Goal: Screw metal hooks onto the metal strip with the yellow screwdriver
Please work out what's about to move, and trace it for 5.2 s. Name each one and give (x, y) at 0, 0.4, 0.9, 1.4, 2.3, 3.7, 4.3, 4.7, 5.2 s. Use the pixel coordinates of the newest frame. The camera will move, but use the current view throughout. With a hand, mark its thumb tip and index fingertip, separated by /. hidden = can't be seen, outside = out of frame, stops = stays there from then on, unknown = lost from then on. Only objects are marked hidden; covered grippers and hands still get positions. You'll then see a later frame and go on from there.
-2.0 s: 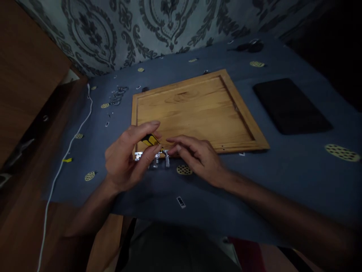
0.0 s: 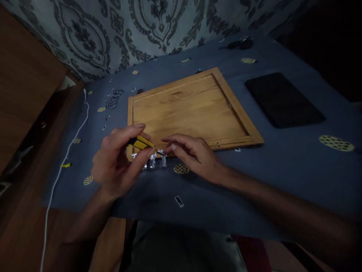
yellow and black screwdriver: (144, 143) (147, 143) (149, 145) (151, 145) (143, 141) (150, 142) (143, 140) (146, 141) (149, 142)
left hand: (157, 149)/(144, 124) (158, 149)/(150, 129) (160, 150)/(151, 129) (162, 151)/(156, 130) (153, 144)/(145, 122) (156, 149)/(157, 125) (154, 144)/(151, 121) (155, 145)/(153, 124) (158, 149)/(155, 125)

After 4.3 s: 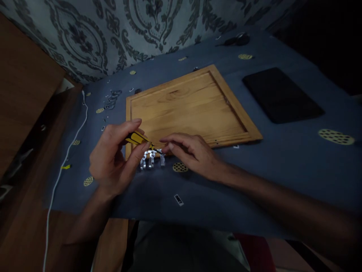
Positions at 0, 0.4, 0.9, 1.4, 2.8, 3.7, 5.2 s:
left hand: (150, 142)/(144, 119) (152, 143)/(147, 122) (155, 148)/(149, 123) (152, 144)/(148, 122) (153, 145)/(151, 124) (154, 145)/(153, 125) (145, 139)/(145, 121)

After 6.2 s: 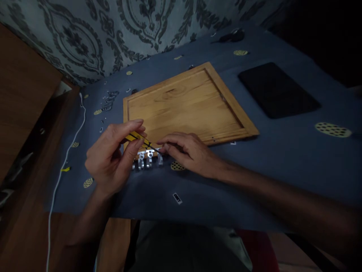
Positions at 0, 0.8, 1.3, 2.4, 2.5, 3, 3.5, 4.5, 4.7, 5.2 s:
left hand: (143, 138)/(144, 120) (145, 143)/(150, 127) (147, 142)/(149, 123) (148, 134)/(153, 118) (147, 133)/(150, 117) (151, 136)/(143, 119) (151, 137)/(143, 119) (150, 140)/(141, 122) stops
right hand: (164, 146)/(154, 145) (155, 153)/(151, 154) (155, 154)/(153, 155) (156, 149)/(151, 156) (155, 151)/(149, 156) (155, 150)/(152, 155) stops

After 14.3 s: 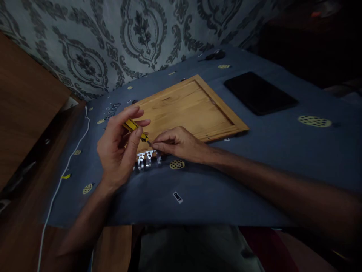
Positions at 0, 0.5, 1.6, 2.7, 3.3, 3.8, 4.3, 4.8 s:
yellow and black screwdriver: (135, 128) (136, 129) (138, 129) (134, 128) (126, 127) (133, 129) (134, 129) (136, 130)
left hand: (145, 130)/(141, 111) (145, 131)/(142, 112) (145, 134)/(137, 110) (142, 133)/(140, 111) (138, 131)/(131, 109) (142, 133)/(138, 112) (143, 133)/(140, 113) (147, 133)/(145, 111)
right hand: (151, 147)/(155, 155) (153, 149)/(148, 152) (153, 151)/(153, 156) (149, 152)/(152, 155) (149, 144)/(148, 148) (155, 134)/(160, 151) (155, 144)/(151, 151) (155, 153)/(152, 155)

